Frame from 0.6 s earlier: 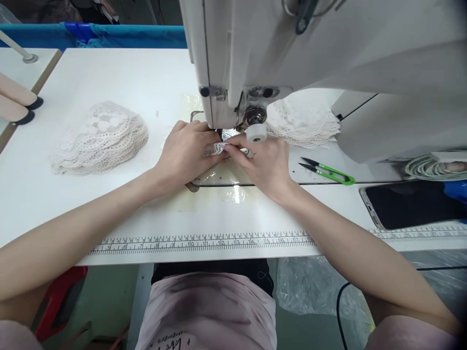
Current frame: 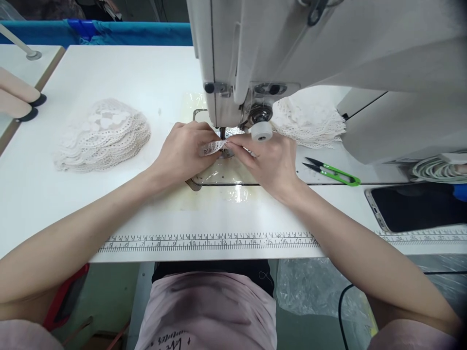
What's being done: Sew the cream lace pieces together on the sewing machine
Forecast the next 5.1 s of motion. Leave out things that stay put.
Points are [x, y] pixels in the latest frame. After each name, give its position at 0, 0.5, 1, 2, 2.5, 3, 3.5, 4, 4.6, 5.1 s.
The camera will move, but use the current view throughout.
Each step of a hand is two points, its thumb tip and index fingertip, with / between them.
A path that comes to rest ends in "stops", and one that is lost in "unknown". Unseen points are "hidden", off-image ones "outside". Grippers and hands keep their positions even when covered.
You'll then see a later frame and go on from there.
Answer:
cream lace piece: [218, 147] [216, 155] [212, 149] [210, 142] [206, 138] [202, 132] [197, 131] [190, 125] [179, 185] [43, 167]
left hand: [220, 149]/[223, 147] [220, 155]/[222, 156] [213, 171]/[225, 162] [211, 161]/[226, 152] [209, 164]/[222, 158] [213, 163]/[223, 155] [212, 165]/[221, 156] [212, 158]/[220, 144] [168, 168]/[163, 185] outside/[30, 150]
right hand: [230, 138]/[235, 149] [228, 153]/[228, 157] [234, 166]/[227, 169] [230, 163]/[226, 159] [228, 166]/[224, 162] [233, 158]/[225, 152] [243, 154]/[225, 152] [241, 152]/[230, 147] [182, 193]/[184, 179] [43, 139]/[74, 152]

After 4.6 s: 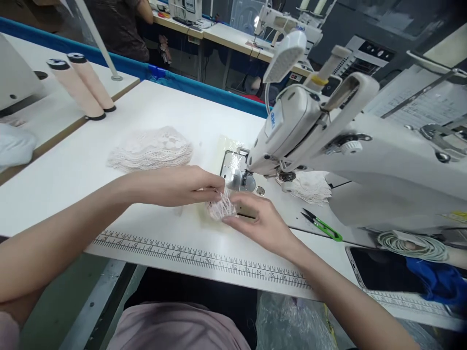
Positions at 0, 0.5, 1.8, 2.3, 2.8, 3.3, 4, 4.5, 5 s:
cream lace piece: [222, 206] [138, 169] hidden hidden hidden hidden hidden hidden hidden
cream lace piece: hidden hidden [296, 181] [299, 182] [244, 235] [219, 232] [224, 229] [230, 224] [231, 225]
left hand: [220, 193]/[209, 203] [125, 140]/[126, 153] [239, 204]/[245, 201] [234, 200]/[240, 195] [240, 212]/[235, 217] [239, 207]/[235, 209] [235, 203]/[232, 203] [236, 199]/[237, 200] [235, 200]/[238, 201]
right hand: [224, 213]/[224, 203] [164, 157]/[165, 165] [300, 190]/[295, 179] [292, 180]/[286, 183] [262, 250]/[261, 248] [263, 261]/[261, 252] [240, 210]/[241, 204] [247, 207]/[244, 201] [247, 207]/[245, 203]

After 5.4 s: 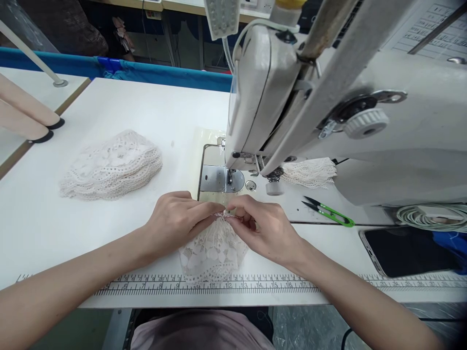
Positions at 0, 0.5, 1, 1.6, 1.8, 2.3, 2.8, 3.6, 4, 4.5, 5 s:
cream lace piece: [213, 245] [213, 247] [213, 249] [213, 250] [213, 251] [223, 231] [228, 229] [227, 218] [228, 213] [227, 211] [227, 207]
left hand: [217, 211]/[219, 211] [219, 213]/[221, 214] [221, 218]/[216, 217] [215, 218]/[225, 213] [216, 219]/[223, 218] [222, 208]/[225, 194] [228, 228]/[232, 210] [226, 216]/[233, 198] [228, 211]/[232, 193] [229, 210]/[232, 192] [228, 206]/[231, 187]
right hand: [233, 217]/[228, 214] [234, 220]/[227, 217] [235, 219]/[225, 218] [232, 228]/[234, 233] [232, 233]/[234, 237] [233, 196]/[231, 199] [233, 196]/[228, 189] [236, 204]/[236, 189] [238, 199]/[240, 184] [241, 197]/[241, 184] [240, 194]/[240, 178]

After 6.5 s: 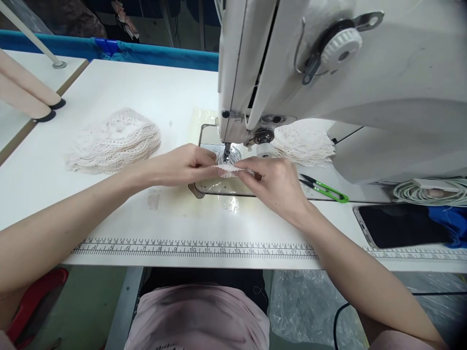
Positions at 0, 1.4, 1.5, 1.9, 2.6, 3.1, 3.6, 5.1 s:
cream lace piece: [228, 163] [226, 159] [225, 159] [228, 158] [221, 157] [221, 158] [219, 150] [215, 138]
left hand: [225, 172]/[200, 184] [215, 172]/[228, 165] [215, 171]/[229, 165] [224, 161]/[226, 170] [218, 180]/[229, 174] [219, 172]/[229, 168] [219, 179]/[227, 169] [220, 168]/[226, 160]
right hand: [243, 169]/[232, 170] [239, 169]/[230, 173] [239, 168]/[230, 172] [234, 164]/[230, 165] [235, 172]/[231, 176] [235, 167]/[231, 170] [233, 174]/[230, 170] [232, 169]/[231, 161]

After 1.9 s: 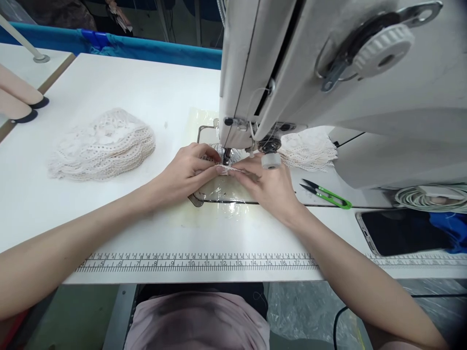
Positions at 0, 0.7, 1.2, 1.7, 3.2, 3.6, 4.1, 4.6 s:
cream lace piece: [228, 163] [221, 163] [221, 163] [218, 156] [215, 142] [214, 141] [213, 141] [225, 181]
left hand: [224, 168]/[226, 176] [218, 188]/[230, 181] [219, 179]/[229, 174] [218, 186]/[227, 176] [220, 174]/[226, 166] [220, 175]/[231, 164] [221, 175]/[229, 162] [215, 178]/[215, 167]
right hand: [235, 170]/[230, 171] [236, 180]/[232, 183] [236, 174]/[231, 176] [233, 182]/[230, 176] [232, 176]/[231, 166] [233, 175]/[232, 170] [233, 175]/[233, 172] [249, 177]/[235, 180]

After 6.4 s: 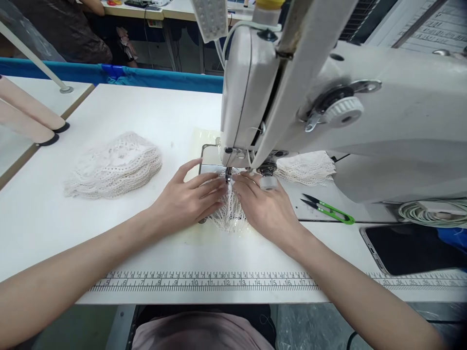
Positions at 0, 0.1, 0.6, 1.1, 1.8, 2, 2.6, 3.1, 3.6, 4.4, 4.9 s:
cream lace piece: [229, 202] [229, 200] [229, 199] [230, 199] [228, 193] [228, 192] [227, 187] [225, 180] [224, 173] [219, 164] [220, 158]
left hand: [222, 204]/[231, 192] [224, 219]/[230, 200] [220, 208]/[230, 197] [217, 208]/[229, 199] [219, 200]/[230, 190] [218, 198]/[230, 189] [218, 197]/[228, 191] [219, 203]/[227, 193] [220, 201]/[227, 190] [220, 195]/[228, 183] [219, 191]/[223, 171]
right hand: [248, 193]/[232, 186] [247, 196]/[232, 193] [245, 202]/[231, 202] [249, 204]/[232, 208] [248, 197]/[232, 196] [249, 195]/[232, 194] [240, 195]/[231, 192] [241, 196]/[231, 195] [244, 193]/[230, 191] [245, 189]/[230, 185] [250, 189]/[234, 183]

